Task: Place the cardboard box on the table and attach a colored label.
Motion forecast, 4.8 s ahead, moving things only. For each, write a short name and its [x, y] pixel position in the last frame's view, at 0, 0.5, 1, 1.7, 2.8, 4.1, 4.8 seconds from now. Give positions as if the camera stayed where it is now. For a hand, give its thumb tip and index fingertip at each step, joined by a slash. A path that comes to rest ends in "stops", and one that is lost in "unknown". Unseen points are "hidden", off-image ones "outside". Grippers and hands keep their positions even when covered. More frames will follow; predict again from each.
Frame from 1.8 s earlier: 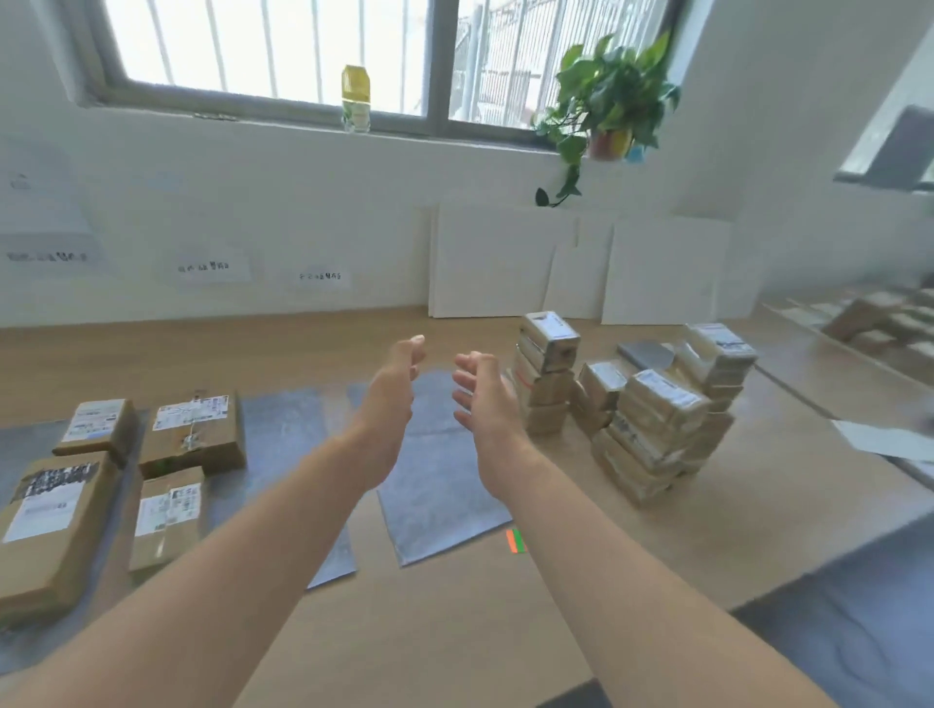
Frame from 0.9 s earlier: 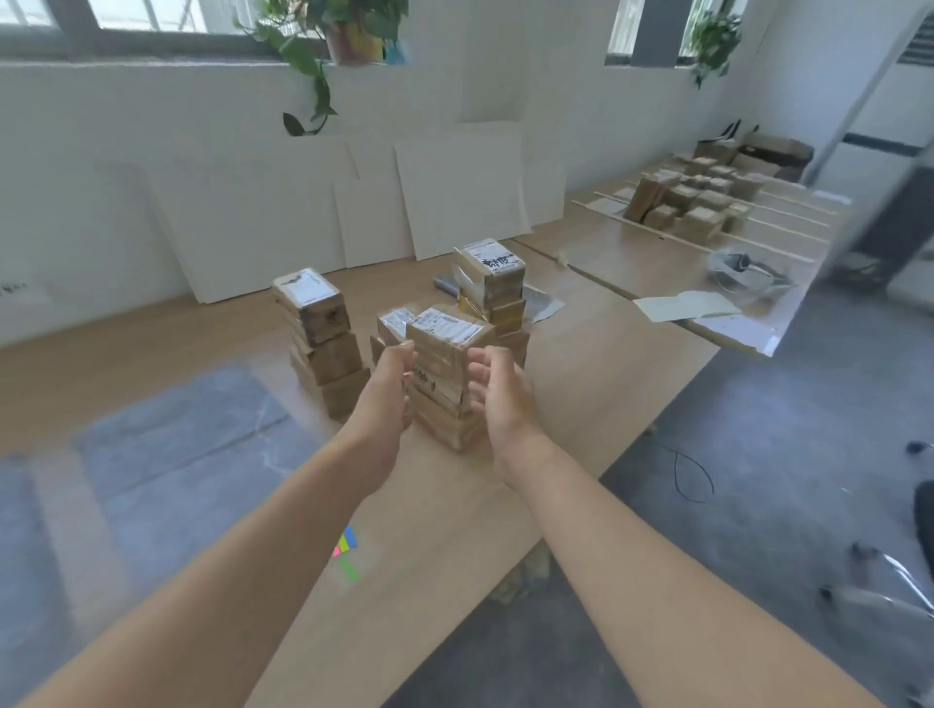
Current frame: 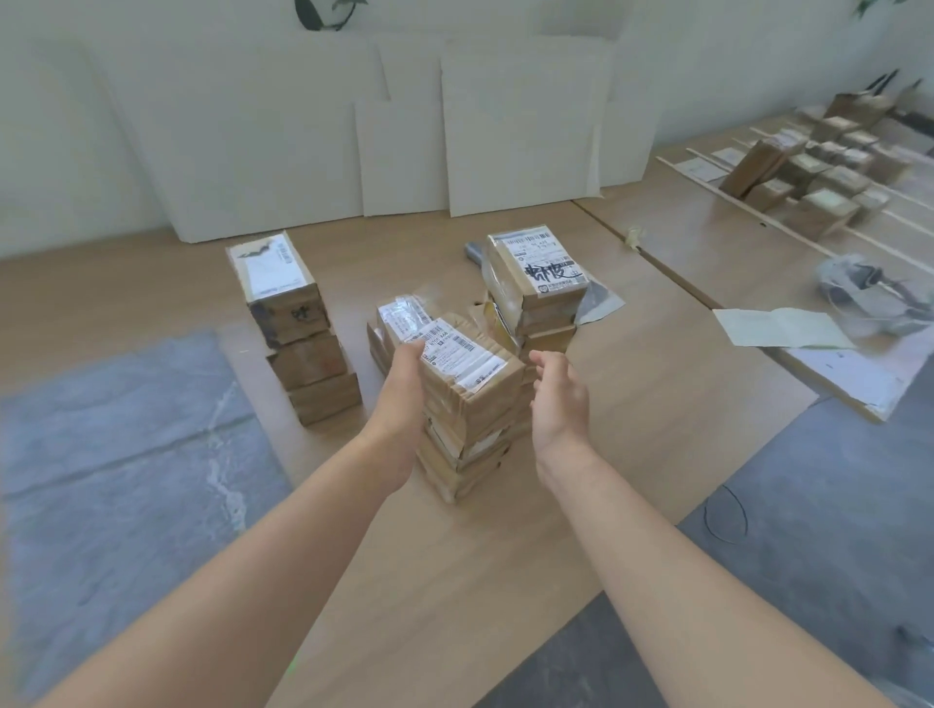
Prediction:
small cardboard box with white barcode label: [467, 377] [453, 377] [431, 375] [345, 298] outside outside outside
left hand: [421, 344]/[429, 351] [428, 353]/[464, 362] [406, 354]/[446, 354] [297, 300]/[379, 304] outside outside outside
right hand: [544, 359]/[523, 362] [528, 360]/[512, 393] [503, 351]/[475, 380] [443, 293]/[416, 304] outside outside outside

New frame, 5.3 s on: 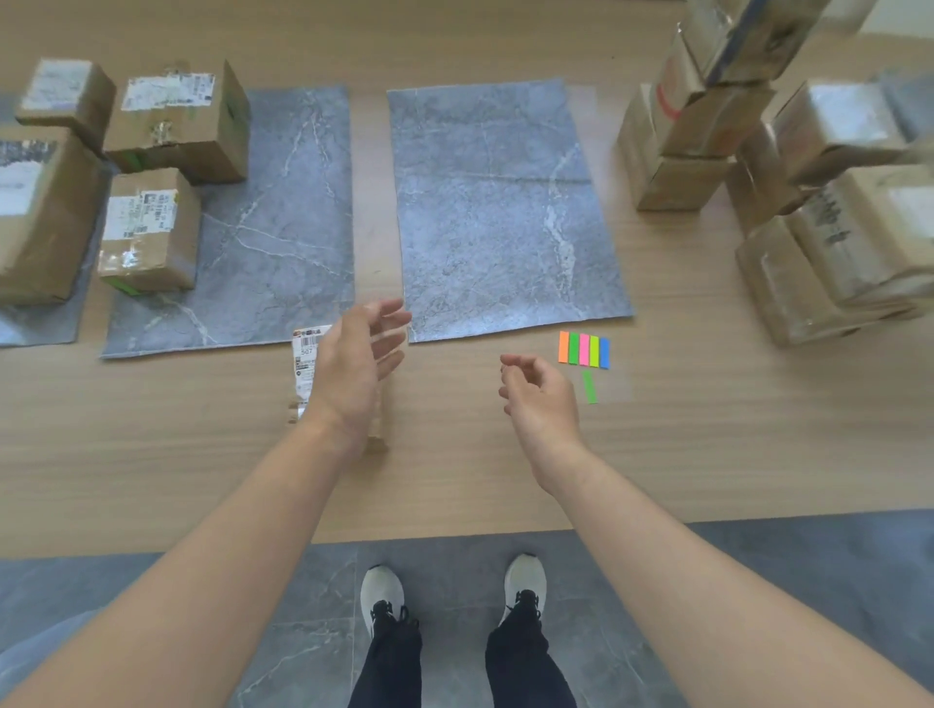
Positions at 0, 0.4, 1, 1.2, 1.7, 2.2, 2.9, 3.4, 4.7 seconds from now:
green sticky label: [588, 385] [588, 385] [588, 385] [588, 385] [588, 385] [592, 378] [587, 352] [481, 394] [314, 457]
left hand: [370, 308]/[404, 305] [523, 334]/[550, 343] [555, 347]/[577, 351] [565, 356]/[583, 356] [559, 375]/[579, 376] [579, 409]/[587, 396] [576, 369]/[570, 379] [475, 390]/[468, 392] [306, 441]/[300, 445]
right hand: [510, 371]/[499, 360] [606, 379]/[602, 364] [582, 392]/[592, 378] [581, 394]/[593, 378] [593, 386]/[594, 379] [608, 368]/[607, 373] [603, 373]/[607, 367] [506, 403]/[500, 383] [358, 457]/[326, 417]

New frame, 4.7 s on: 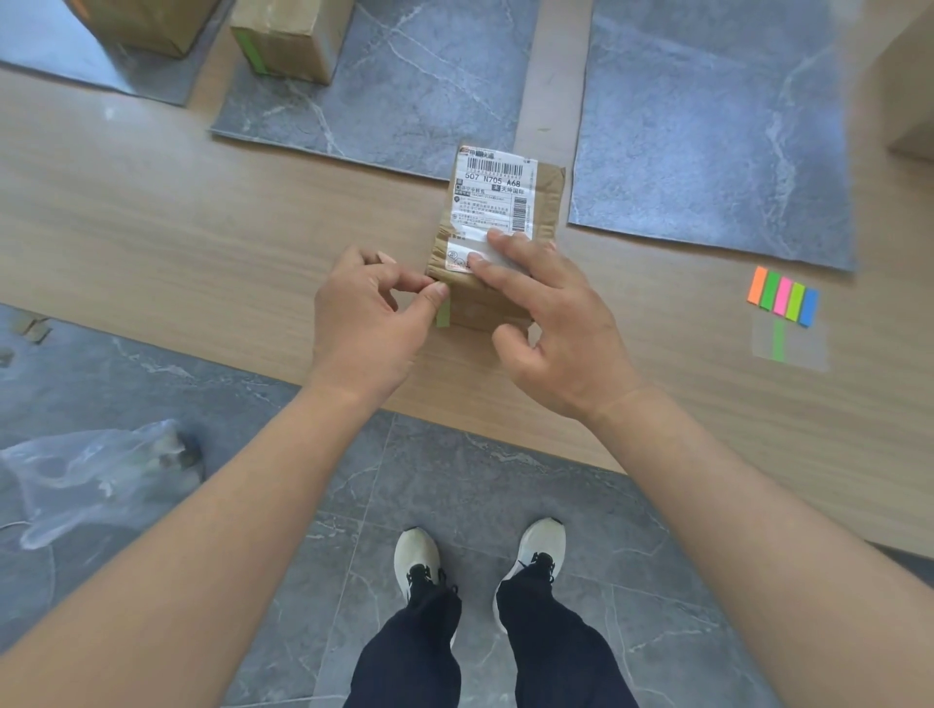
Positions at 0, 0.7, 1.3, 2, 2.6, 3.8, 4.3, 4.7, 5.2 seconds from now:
small cardboard box with white barcode label: [493, 234] [493, 234] [494, 240] [442, 57] outside outside outside stops
green sticky label: [442, 309] [445, 296] [443, 292] [356, 121] outside outside hidden hidden hidden
left hand: [445, 283]/[435, 286] [431, 263]/[432, 281] [379, 210]/[425, 220] outside outside outside outside unknown
right hand: [511, 319]/[477, 262] [510, 319]/[478, 263] [558, 234]/[519, 232] outside outside outside outside outside unknown

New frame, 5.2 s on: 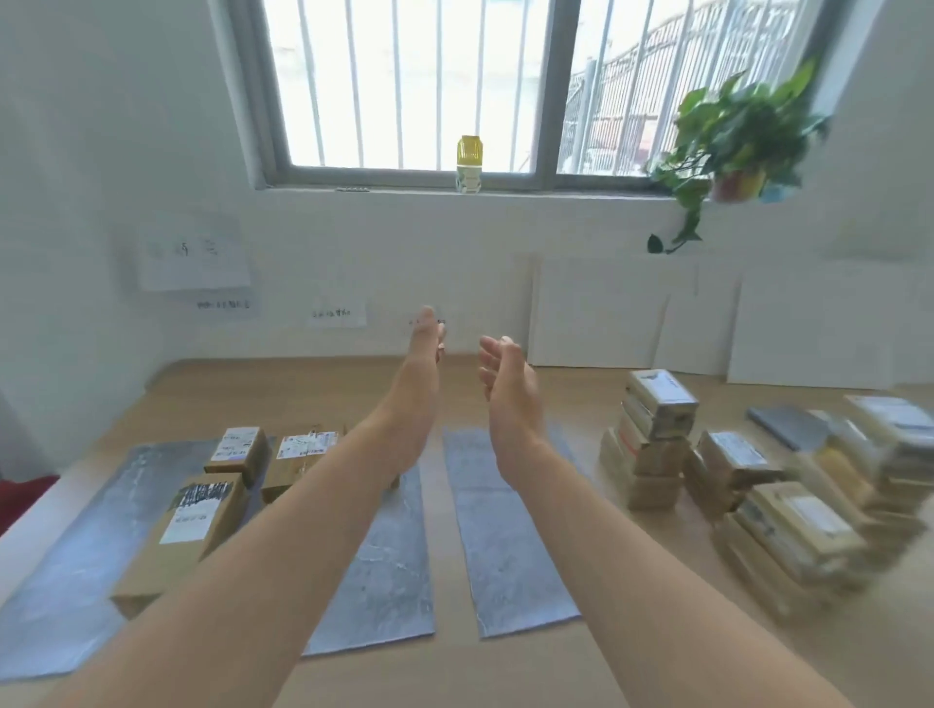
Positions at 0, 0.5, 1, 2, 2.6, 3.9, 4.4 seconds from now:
cardboard box with black handwriting: [798, 528] [798, 528] [798, 528] [783, 537] [752, 534] [670, 428] [586, 477]
left hand: [426, 307]/[445, 322] [648, 393]/[651, 406] outside/[907, 474] [843, 484]/[878, 497] [804, 495]/[835, 505] [721, 424]/[742, 450] [595, 482]/[626, 491]
right hand: [502, 342]/[473, 339] [710, 441]/[660, 423] outside/[894, 493] [916, 529]/[895, 528] [880, 522]/[876, 547] [804, 444]/[747, 419] [688, 493]/[641, 468]

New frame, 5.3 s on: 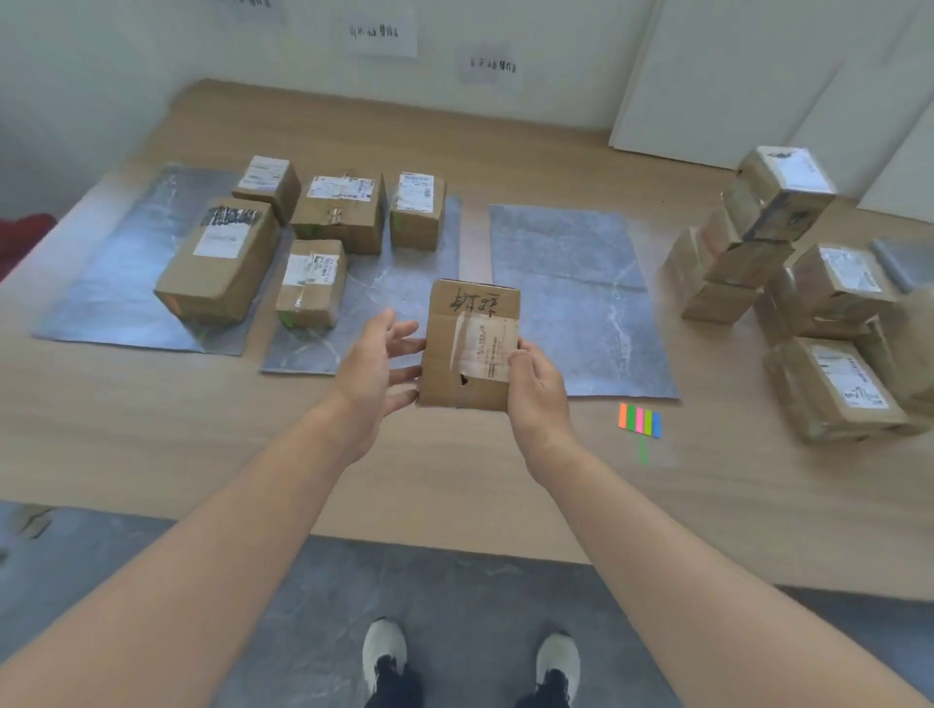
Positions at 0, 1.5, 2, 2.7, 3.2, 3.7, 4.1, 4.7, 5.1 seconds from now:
cardboard box with black handwriting: [468, 345] [454, 419] stops
green sticky label: [642, 450] [642, 450] [642, 450] [642, 450] [642, 450] [639, 447] [649, 443] [644, 409] [581, 415]
left hand: [388, 311]/[423, 325] [564, 356]/[561, 358] [643, 393]/[639, 406] [622, 403]/[631, 419] [623, 448]/[624, 453] [621, 458]/[621, 455] [615, 464]/[626, 454] [647, 409]/[643, 419] [579, 408]/[575, 413]
right hand: [514, 356]/[489, 345] [589, 403]/[580, 390] [655, 435]/[649, 422] [633, 458]/[641, 449] [639, 462]/[645, 456] [649, 454]/[653, 455] [661, 443]/[664, 449] [655, 424]/[656, 415] [601, 432]/[601, 424]

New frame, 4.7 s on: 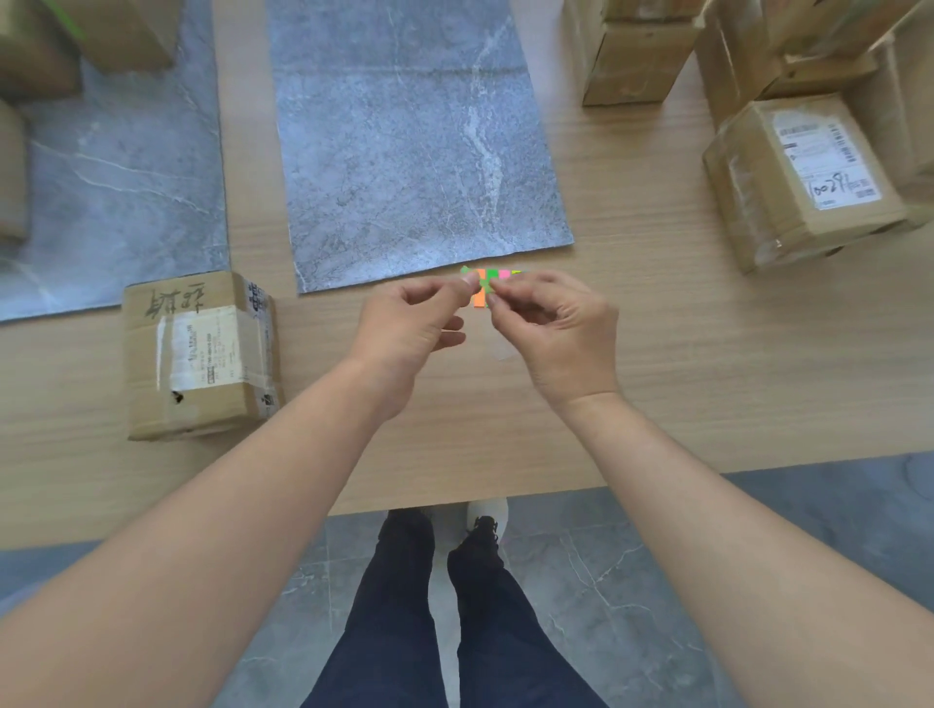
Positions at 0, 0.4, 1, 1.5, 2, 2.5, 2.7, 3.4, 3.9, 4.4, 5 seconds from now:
cardboard box with black handwriting: [200, 353] [200, 353] [200, 353] [200, 353] [200, 353] [200, 353] [200, 353] [200, 353] [127, 346] [35, 203] [36, 132]
green sticky label: [477, 279] [339, 323] [71, 436] [139, 465] [154, 461] [144, 457] [140, 456] [140, 449] [76, 449] outside outside
left hand: [475, 280]/[476, 296] [328, 313]/[325, 321] [79, 435]/[74, 454] [140, 448]/[135, 457] [146, 440]/[150, 448] [155, 443]/[131, 428] [136, 432]/[144, 423] [24, 363]/[103, 359] outside/[49, 378] outside outside
right hand: [497, 300]/[499, 284] [378, 344]/[378, 330] [181, 443]/[171, 397] [190, 439]/[173, 415] [196, 437]/[176, 415] [188, 443]/[174, 420] [194, 443]/[177, 420] [217, 381]/[236, 331] [132, 359]/[130, 381] [16, 180]/[13, 206] [43, 105]/[31, 122]

